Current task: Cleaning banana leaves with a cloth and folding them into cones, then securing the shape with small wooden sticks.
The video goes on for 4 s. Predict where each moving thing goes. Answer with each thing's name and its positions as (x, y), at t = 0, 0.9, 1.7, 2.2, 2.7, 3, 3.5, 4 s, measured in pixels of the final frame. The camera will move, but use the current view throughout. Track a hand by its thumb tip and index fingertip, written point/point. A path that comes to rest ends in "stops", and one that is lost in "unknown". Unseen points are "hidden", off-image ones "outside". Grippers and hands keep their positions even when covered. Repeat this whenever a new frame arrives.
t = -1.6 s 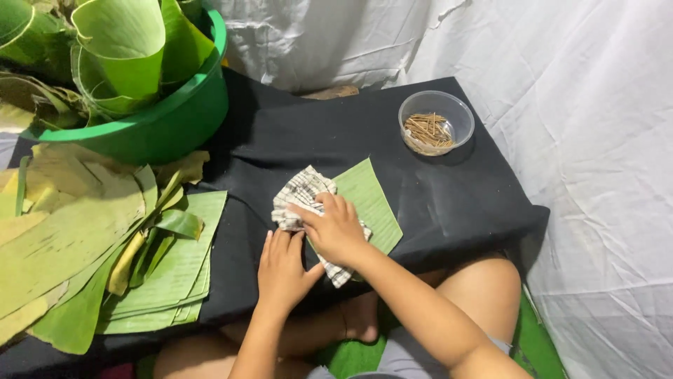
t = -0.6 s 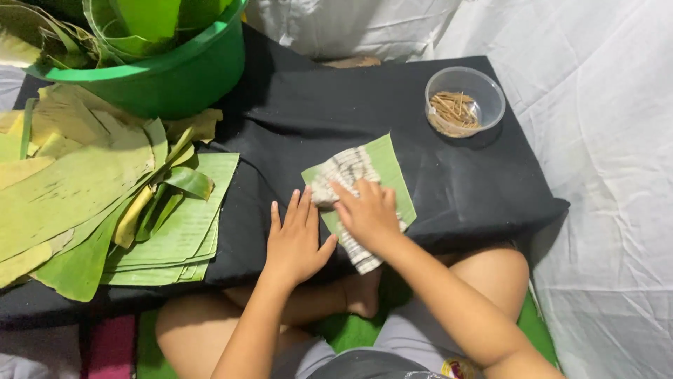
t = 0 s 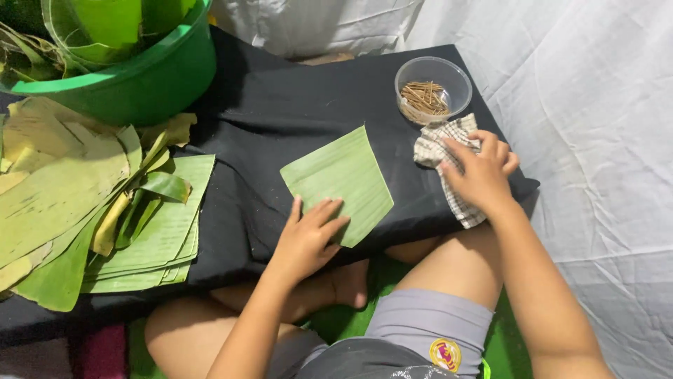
checkered white cloth: (455, 166) (465, 166) (307, 168) (358, 138) (322, 149) (360, 139) (337, 174) (448, 154)
cut green banana leaf: (340, 185) (341, 172) (329, 169) (329, 169) (329, 169) (329, 169) (329, 169) (342, 180)
left hand: (334, 249)/(345, 219) (307, 216)/(297, 188) (308, 224)/(291, 191) (310, 227)/(292, 190) (311, 225)/(293, 188) (310, 223)/(292, 187) (308, 224)/(290, 186) (320, 236)/(318, 205)
right hand: (443, 168)/(445, 144) (425, 156)/(421, 135) (296, 181)/(288, 161) (350, 140)/(350, 130) (313, 157)/(305, 149) (354, 140)/(346, 134) (328, 186)/(320, 171) (424, 175)/(424, 153)

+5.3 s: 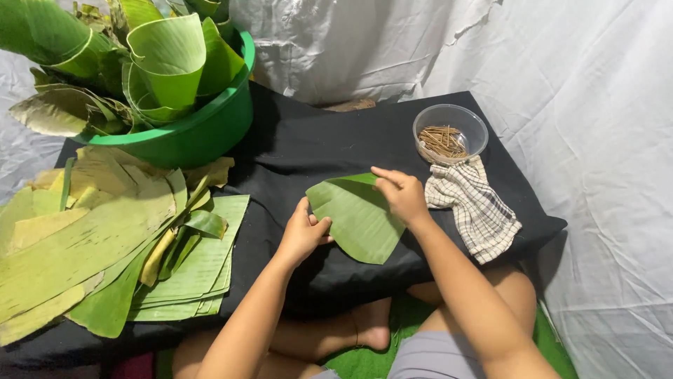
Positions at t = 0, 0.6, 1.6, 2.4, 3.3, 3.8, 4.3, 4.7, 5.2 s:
cut green banana leaf: (356, 216) (350, 211) (356, 195) (352, 215) (352, 209) (364, 208) (357, 205) (346, 219) (334, 223)
left hand: (327, 220)/(308, 198) (320, 208)/(316, 187) (321, 218)/(327, 200) (324, 206)/(333, 218) (333, 216)/(325, 223) (317, 217)/(327, 195) (331, 218)/(336, 213) (316, 209)/(317, 189) (314, 202)/(315, 182)
right hand: (376, 184)/(372, 170) (381, 191)/(401, 173) (378, 176)/(385, 155) (414, 162)/(383, 177) (352, 213)/(359, 223) (379, 204)/(370, 200) (395, 190)/(391, 175) (391, 209)/(366, 202) (364, 220)/(344, 219)

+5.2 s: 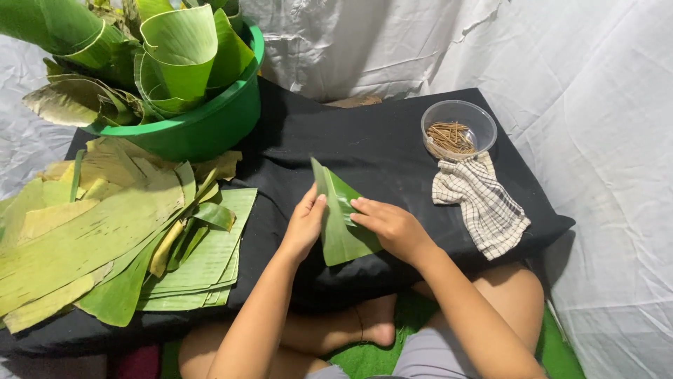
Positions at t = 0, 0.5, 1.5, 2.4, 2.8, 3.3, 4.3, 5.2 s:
cut green banana leaf: (343, 216) (337, 215) (341, 218) (347, 204) (358, 203) (359, 214) (354, 183) (353, 232)
left hand: (321, 197)/(321, 176) (321, 189)/(304, 163) (321, 196)/(324, 184) (305, 189)/(304, 181) (288, 188)/(320, 173) (336, 219)/(336, 195) (323, 195)/(317, 177) (322, 194)/(327, 178)
right hand: (371, 213)/(351, 213) (355, 219)/(334, 212) (376, 214)/(348, 209) (389, 211)/(394, 189) (406, 196)/(407, 176) (387, 195)/(374, 189) (391, 193)/(390, 187) (362, 225)/(353, 227)

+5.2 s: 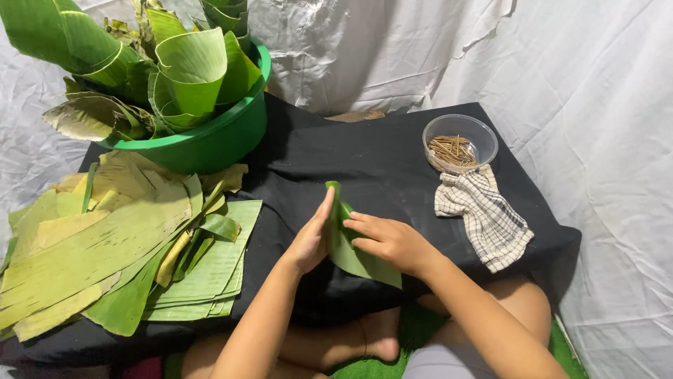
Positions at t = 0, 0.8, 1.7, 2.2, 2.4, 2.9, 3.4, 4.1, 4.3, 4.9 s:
cut green banana leaf: (353, 242) (336, 232) (332, 215) (343, 210) (346, 212) (352, 214) (373, 205) (374, 213) (382, 201) (372, 210)
left hand: (324, 204)/(329, 190) (329, 207)/(291, 180) (307, 189)/(301, 190) (309, 191)/(306, 193) (317, 194)/(311, 192) (327, 198)/(320, 197) (309, 196)/(331, 198) (342, 222)/(354, 219) (316, 206)/(317, 191) (365, 246)/(358, 215)
right hand: (362, 236)/(353, 238) (360, 240)/(340, 232) (380, 219)/(386, 216) (361, 220)/(360, 225) (354, 224)/(355, 233) (359, 230)/(356, 231) (360, 230)/(370, 214) (366, 232)/(369, 217) (375, 215)/(391, 225) (366, 236)/(376, 219)

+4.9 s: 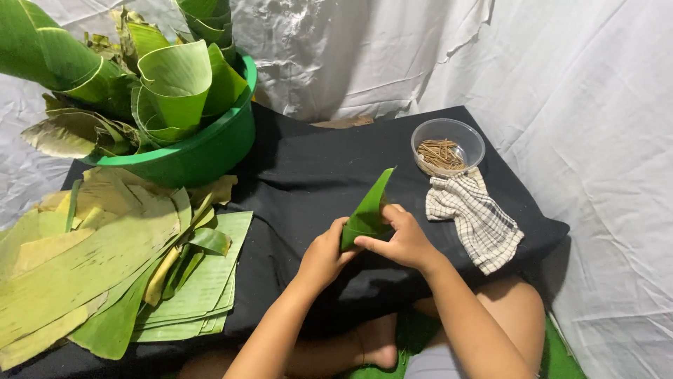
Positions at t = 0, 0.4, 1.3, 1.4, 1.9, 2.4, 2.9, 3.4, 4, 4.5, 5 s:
cut green banana leaf: (366, 217) (370, 219) (391, 207) (390, 208) (391, 217) (416, 172) (401, 132) (402, 132) (397, 129) stops
left hand: (361, 253)/(353, 223) (362, 254)/(366, 240) (341, 244)/(333, 211) (353, 255)/(346, 222) (354, 243)/(368, 256) (384, 201)/(405, 217) (388, 159)/(409, 167) (389, 157)/(408, 166) (386, 155)/(405, 163) stops
right hand: (361, 243)/(370, 226) (381, 216)/(377, 223) (380, 226)/(382, 215) (376, 230)/(375, 225) (383, 247)/(385, 223) (421, 192)/(423, 170) (458, 156)/(454, 150) (447, 171)/(449, 166) (447, 157)/(445, 154) (426, 167)/(424, 161) (443, 140)/(443, 125)

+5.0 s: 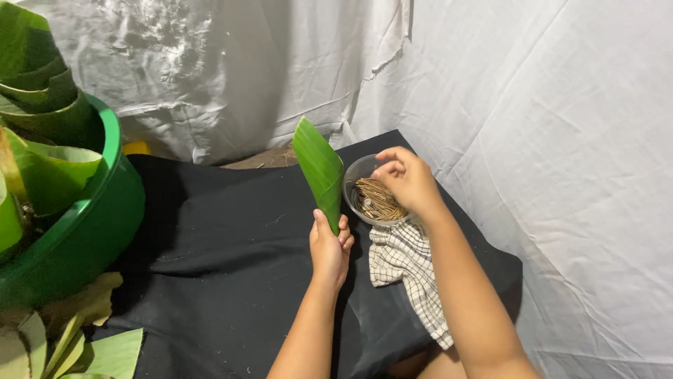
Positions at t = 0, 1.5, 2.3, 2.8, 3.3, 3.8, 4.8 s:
cut green banana leaf: (321, 171) (323, 172) (336, 170) (341, 166) (341, 169) (336, 165) (322, 178)
small wooden stick: hidden (337, 209) (346, 207) (351, 207) (346, 208) stops
left hand: (308, 207)/(335, 215) (308, 207)/(339, 224) (317, 209)/(343, 223) (320, 204)/(343, 213) (324, 204)/(344, 214) (293, 211)/(342, 204) (328, 208)/(324, 199)
right hand: (379, 177)/(377, 158) (343, 203)/(346, 204) (349, 201)/(352, 198) (358, 195)/(363, 188) (356, 199)/(359, 197) (344, 207)/(348, 202) (351, 202)/(352, 179)

